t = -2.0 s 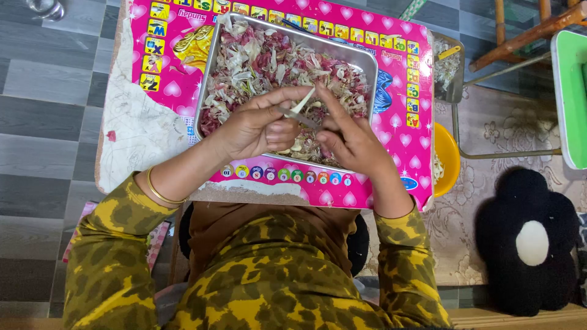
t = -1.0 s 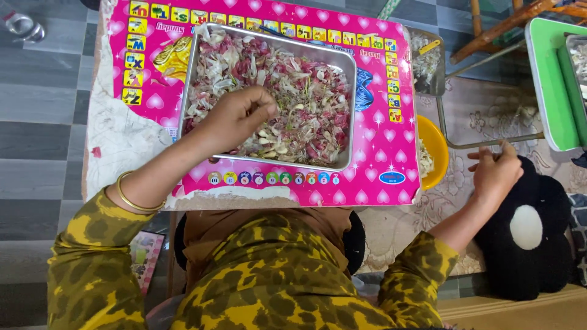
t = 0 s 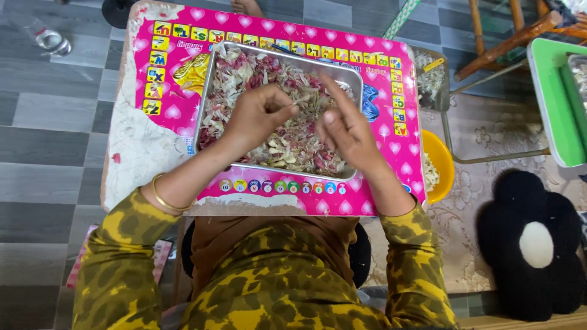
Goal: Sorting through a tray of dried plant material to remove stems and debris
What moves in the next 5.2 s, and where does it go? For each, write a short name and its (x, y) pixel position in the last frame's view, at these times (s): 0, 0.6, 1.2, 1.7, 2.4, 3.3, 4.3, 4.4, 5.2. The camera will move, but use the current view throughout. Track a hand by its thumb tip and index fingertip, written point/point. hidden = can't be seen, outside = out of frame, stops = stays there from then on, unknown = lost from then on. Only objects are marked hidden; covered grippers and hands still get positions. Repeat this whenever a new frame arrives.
small paring knife: (327, 108) (307, 127) (301, 128) (318, 109) (310, 124) (325, 114) (331, 113) (315, 120) (320, 115)
garlic clove with thin stem: (295, 105) (291, 111) (290, 113) (294, 112) (294, 115) (295, 117) (297, 116) (296, 120) (293, 110)
left hand: (291, 112)/(290, 107) (285, 127)/(296, 112) (285, 126)/(293, 114) (286, 126)/(294, 122) (287, 126)/(295, 118) (288, 125)/(295, 117) (289, 129)/(297, 120) (289, 130)/(298, 122) (286, 124)/(291, 109)
right hand: (327, 116)/(323, 78) (305, 134)/(298, 94) (299, 136)/(293, 100) (327, 121)/(314, 97) (309, 133)/(299, 98) (321, 125)/(314, 92) (332, 121)/(324, 89) (313, 132)/(303, 94) (323, 124)/(321, 102)

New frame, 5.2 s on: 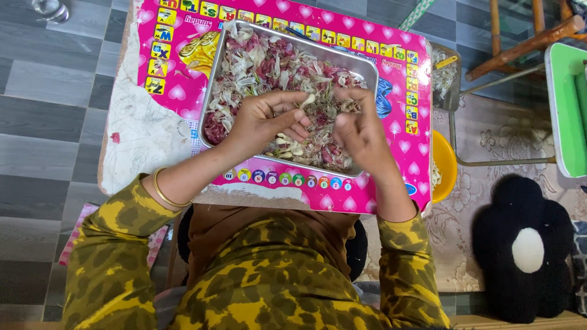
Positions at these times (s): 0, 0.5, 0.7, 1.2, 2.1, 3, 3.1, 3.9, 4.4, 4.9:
small paring knife: (338, 107) (316, 123) (326, 102) (335, 103) (322, 111) (335, 103) (354, 96) (336, 101) (318, 101) (335, 105)
right hand: (340, 117)/(339, 94) (319, 132)/(321, 89) (331, 122)/(319, 89) (342, 115)/(333, 87) (329, 123)/(324, 90) (339, 112)/(327, 86) (354, 107)/(348, 80) (341, 116)/(333, 88) (330, 119)/(322, 95) (337, 120)/(338, 105)

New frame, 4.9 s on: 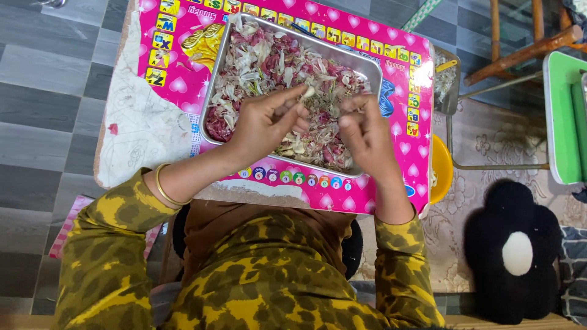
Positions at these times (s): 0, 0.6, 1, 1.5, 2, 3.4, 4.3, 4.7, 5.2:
small paring knife: (340, 105) (332, 115) (317, 100) (344, 102) (355, 91) (322, 113) (370, 99) (372, 98) (365, 99)
garlic clove with thin stem: (308, 93) (312, 105) (309, 106) (309, 97) (314, 108) (303, 107) (313, 101) (313, 103) (319, 109)
left hand: (298, 112)/(308, 92) (305, 117)/(315, 99) (299, 117)/(313, 106) (298, 112)/(315, 97) (298, 119)/(317, 100) (302, 116)/(312, 104) (304, 114)/(311, 103) (304, 115)/(311, 105) (309, 118)/(316, 111)
right hand: (341, 120)/(342, 106) (336, 128)/(341, 88) (337, 120)/(326, 96) (349, 117)/(350, 105) (363, 111)/(361, 82) (330, 129)/(330, 93) (366, 113)/(367, 79) (374, 111)/(369, 82) (370, 111)/(363, 86)

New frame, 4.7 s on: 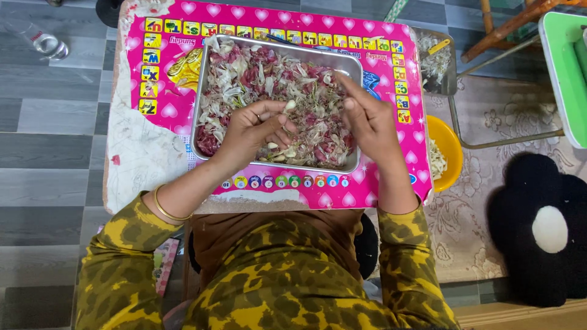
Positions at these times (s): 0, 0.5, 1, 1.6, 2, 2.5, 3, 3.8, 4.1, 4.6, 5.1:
small paring knife: (344, 92) (339, 93) (320, 104) (343, 92) (333, 98) (307, 99) (301, 104) (314, 107) (318, 108) (310, 96) (297, 97)
garlic clove with thin stem: (290, 105) (296, 110) (295, 111) (297, 113) (296, 115) (293, 111) (293, 113) (296, 117) (289, 103) stops
left hand: (283, 118)/(289, 107) (287, 121)/(294, 113) (287, 124)/(292, 118) (289, 125)/(292, 120) (287, 125)/(290, 120) (284, 123)/(287, 116) (284, 126)/(287, 119) (287, 128)/(290, 124) (282, 117)/(285, 111) stops
right hand: (349, 103)/(339, 77) (345, 104)/(335, 82) (325, 113)/(313, 88) (349, 106)/(339, 76) (334, 110)/(327, 84) (316, 118)/(302, 94) (318, 123)/(306, 102) (346, 100)/(339, 85) (323, 118)/(323, 102) (323, 118)/(309, 91) (316, 117)/(298, 97)

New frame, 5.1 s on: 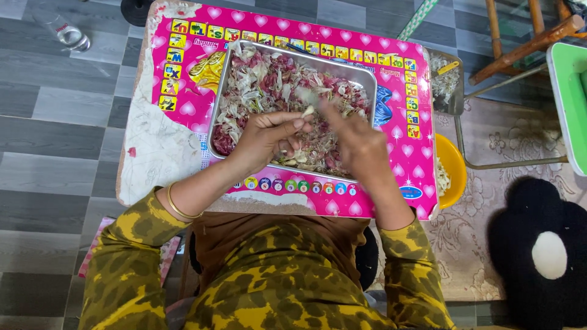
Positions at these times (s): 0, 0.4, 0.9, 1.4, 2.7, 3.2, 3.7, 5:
small paring knife: (318, 104) (310, 128) (309, 129) (308, 127) (316, 126) (310, 129) (322, 127) (308, 130)
garlic clove with thin stem: (308, 112) (310, 112) (306, 110) (307, 110) (307, 112) (301, 112) (304, 125) (304, 120)
left hand: (300, 124)/(307, 115) (300, 124)/(307, 119) (296, 125)/(306, 112) (297, 128)/(305, 114) (297, 127)/(305, 116) (297, 130)/(306, 119) (300, 138)/(312, 123) (303, 134)/(309, 120)
right hand: (335, 124)/(320, 104) (319, 140)/(322, 108) (319, 142)/(320, 106) (320, 141)/(317, 109) (325, 137)/(326, 116) (321, 139)/(320, 103) (328, 141)/(317, 112) (318, 142)/(308, 114)

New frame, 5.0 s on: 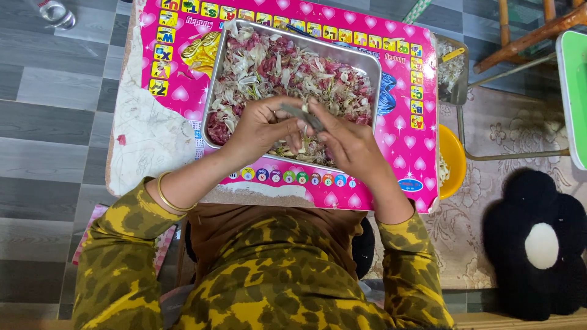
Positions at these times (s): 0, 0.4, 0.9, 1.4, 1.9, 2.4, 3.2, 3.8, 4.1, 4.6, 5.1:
small paring knife: (309, 119) (343, 99) (312, 126) (316, 118) (316, 120) (333, 110) (325, 119) (322, 117) (320, 112) (312, 122) (341, 106)
garlic clove with thin stem: (305, 108) (304, 109) (309, 109) (312, 110) (311, 111) (310, 109) (315, 101) stops
right hand: (320, 133)/(310, 102) (345, 116)/(340, 84) (322, 138)/(328, 92) (322, 133)/(314, 99) (327, 134)/(313, 100) (344, 121)/(331, 97) (331, 130)/(322, 89) (327, 134)/(326, 89) (333, 131)/(324, 101) (323, 136)/(317, 104) (347, 122)/(336, 87)

